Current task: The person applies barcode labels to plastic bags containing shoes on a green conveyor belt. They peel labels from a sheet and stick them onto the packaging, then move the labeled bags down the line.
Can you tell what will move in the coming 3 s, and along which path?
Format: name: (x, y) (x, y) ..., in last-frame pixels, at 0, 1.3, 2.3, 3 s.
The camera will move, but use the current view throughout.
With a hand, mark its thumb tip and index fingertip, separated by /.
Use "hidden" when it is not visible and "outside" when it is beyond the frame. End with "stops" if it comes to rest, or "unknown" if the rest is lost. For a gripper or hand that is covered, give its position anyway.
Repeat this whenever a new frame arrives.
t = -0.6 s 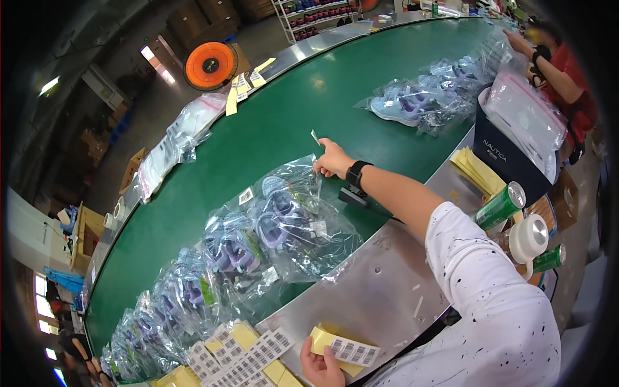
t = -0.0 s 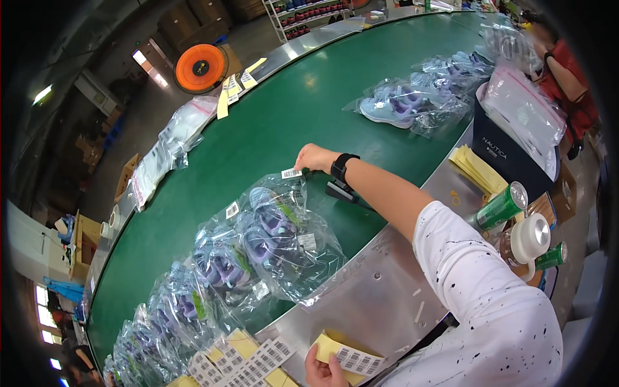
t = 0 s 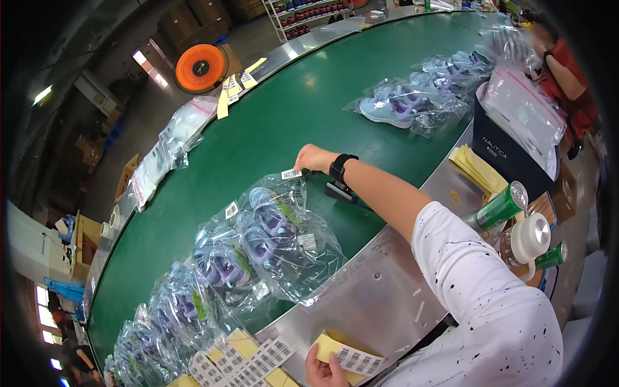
clear bag of light blue shoes: (284, 237) (347, 161) (430, 102) (430, 102)
yellow-backed barcode label sheet: (349, 358) hidden (342, 352) (329, 360)
left hand: (333, 356)/(318, 346) (323, 354)/(315, 344) (330, 355)/(307, 339) (325, 363)/(310, 351)
right hand: (296, 169)/(299, 167) (327, 188)/(322, 181) (352, 344)/(353, 339) (277, 180)/(287, 159)

